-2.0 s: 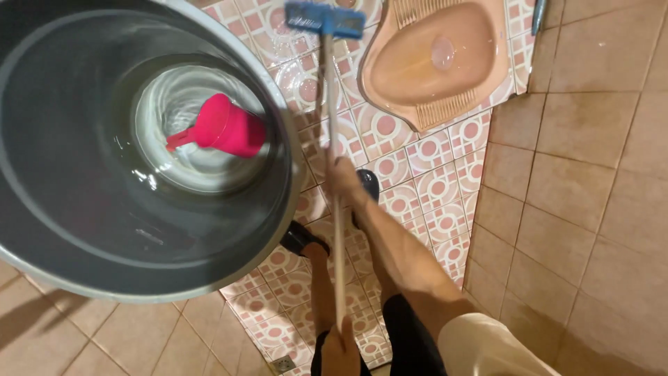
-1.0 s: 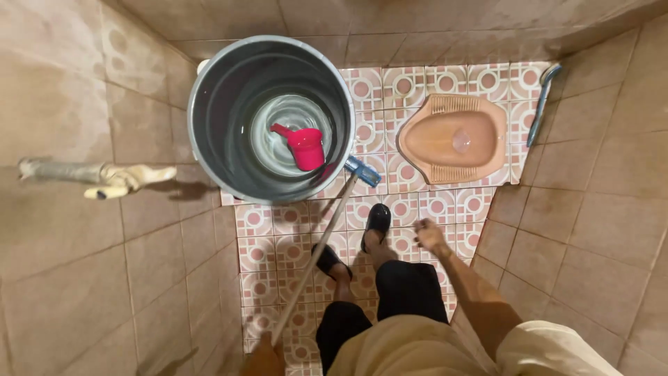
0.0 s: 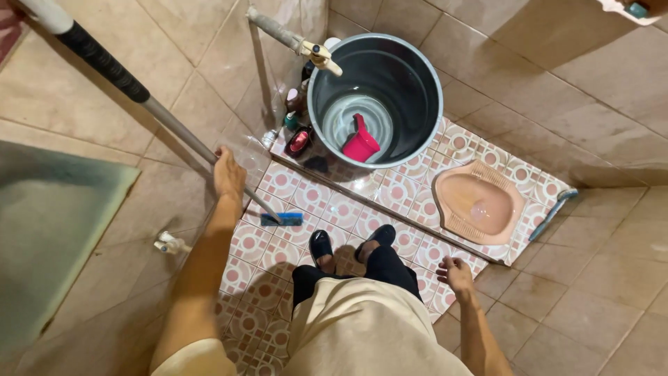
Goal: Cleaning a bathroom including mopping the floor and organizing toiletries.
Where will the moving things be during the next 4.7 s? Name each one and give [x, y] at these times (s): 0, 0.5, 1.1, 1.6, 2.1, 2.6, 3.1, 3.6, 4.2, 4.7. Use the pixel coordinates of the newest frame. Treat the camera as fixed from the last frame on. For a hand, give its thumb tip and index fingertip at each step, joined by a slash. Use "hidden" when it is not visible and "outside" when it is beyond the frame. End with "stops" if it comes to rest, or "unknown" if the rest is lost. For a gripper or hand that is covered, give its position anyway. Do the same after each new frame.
long-handled floor brush with blue head: [193, 143] [233, 116] [244, 118] stops
pink plastic water dipper: [360, 144] [360, 144] [350, 150] [378, 126] [354, 128] [427, 204] [421, 247] [447, 232] [414, 230] [501, 152]
left hand: [239, 176]/[232, 168] [266, 141]/[261, 136] [317, 223]/[309, 215] unknown
right hand: [446, 257]/[442, 261] [426, 180]/[420, 183] [367, 130]/[359, 116] [396, 128]/[391, 123] [372, 132]/[371, 136] [437, 224]/[432, 225] [431, 246]/[426, 255] [455, 241]/[451, 248] [436, 226]/[434, 227] [537, 191]/[523, 185]

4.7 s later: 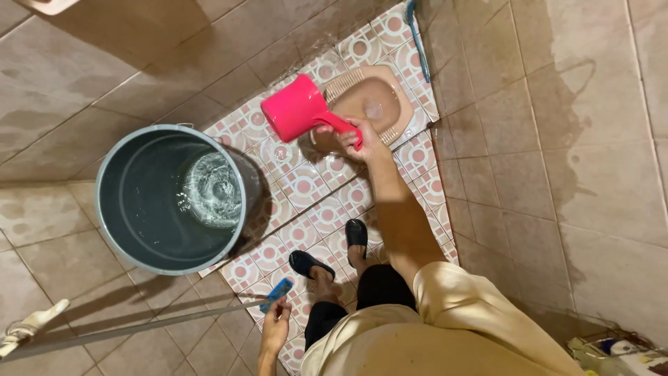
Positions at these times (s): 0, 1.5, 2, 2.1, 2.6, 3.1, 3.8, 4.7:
pink plastic water dipper: [297, 109] [231, 209] [155, 215] [161, 212] [301, 196] [331, 105] [372, 201] [421, 158]
left hand: [288, 303]/[286, 296] [206, 241]/[200, 232] [205, 253]/[204, 248] [213, 260]/[214, 254] [257, 251]/[261, 234] [274, 245]/[277, 233] [275, 245]/[279, 233] [263, 260]/[268, 249]
right hand: [343, 119]/[329, 128] [241, 213]/[244, 208] [186, 239]/[187, 230] [195, 243]/[194, 232] [307, 223]/[308, 222] [329, 123]/[332, 128] [364, 214]/[365, 218] [413, 163]/[413, 168]

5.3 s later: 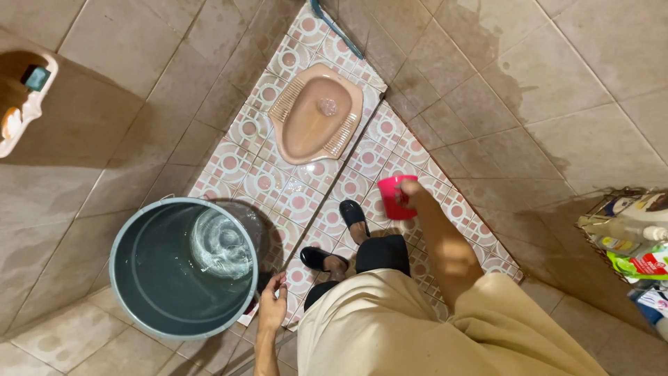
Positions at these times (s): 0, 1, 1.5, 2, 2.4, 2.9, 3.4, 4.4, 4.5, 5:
pink plastic water dipper: [397, 196] [341, 195] [229, 207] [186, 320] outside outside outside hidden hidden hidden
left hand: [282, 285]/[282, 272] [285, 301]/[281, 289] [275, 324]/[269, 316] [271, 336]/[267, 327] [272, 356]/[266, 348] outside/[286, 375] [258, 372]/[256, 363] [374, 300]/[377, 293] [407, 295]/[410, 288] [535, 332]/[569, 322]
right hand: [396, 186]/[398, 188] [355, 202]/[363, 200] [301, 213]/[291, 189] [275, 276]/[260, 262] [199, 351]/[179, 346] outside outside [401, 337]/[404, 329] [456, 337]/[460, 331] [609, 375]/[612, 368]

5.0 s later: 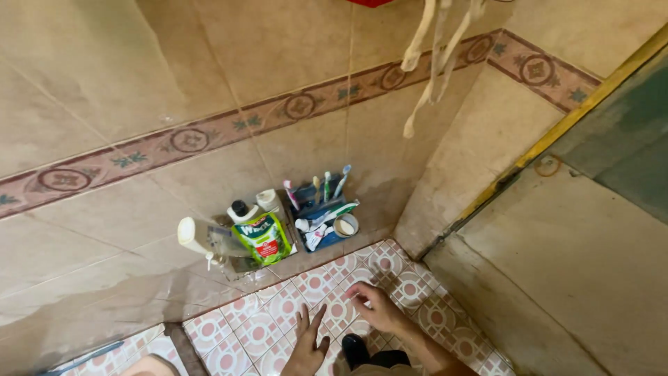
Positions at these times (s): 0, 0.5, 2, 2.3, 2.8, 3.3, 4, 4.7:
left hand: [324, 340]/[320, 307] [334, 319]/[338, 301] outside outside outside outside outside outside
right hand: [349, 308]/[345, 302] [369, 299]/[366, 298] outside outside outside outside outside outside

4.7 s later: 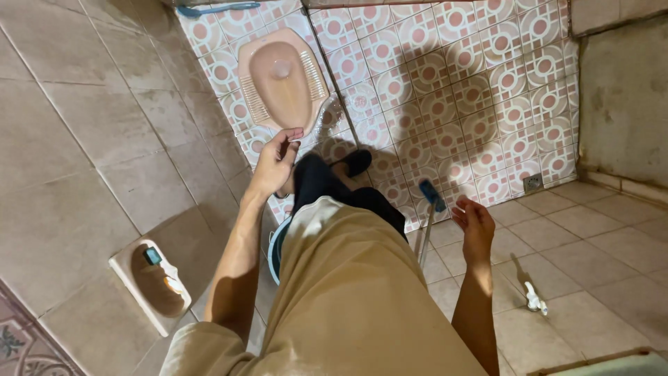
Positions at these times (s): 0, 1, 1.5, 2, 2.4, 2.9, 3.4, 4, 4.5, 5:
green Wipol cleaner pouch: hidden hidden hidden outside outside outside outside [487, 62] [364, 143] [280, 135]
left hand: [295, 145]/[300, 134] [283, 175]/[288, 161] [342, 130]/[351, 118] [363, 130]/[375, 122] [494, 86]/[507, 83] [519, 31]/[535, 19] [533, 49]/[529, 38] [490, 88]/[439, 86] [377, 154]/[363, 150] [303, 147]/[300, 142]
right hand: [469, 208]/[463, 202] [443, 174]/[438, 171] [461, 231]/[455, 230] [458, 205]/[450, 204] [507, 142]/[501, 137] outside outside [520, 34]/[523, 24] [373, 155]/[358, 146] [272, 147]/[280, 144]

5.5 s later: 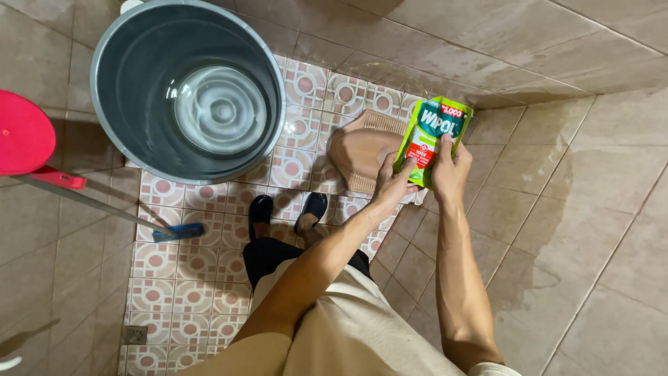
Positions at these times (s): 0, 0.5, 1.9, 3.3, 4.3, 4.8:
green Wipol cleaner pouch: [432, 141] [485, 151] [401, 141] [382, 161] outside outside
left hand: [412, 159]/[408, 153] [462, 163]/[454, 155] [391, 160]/[385, 153] [360, 175]/[351, 158] outside outside
right hand: [444, 136]/[433, 142] [502, 150]/[488, 155] [415, 134]/[408, 145] [395, 171]/[385, 174] outside outside

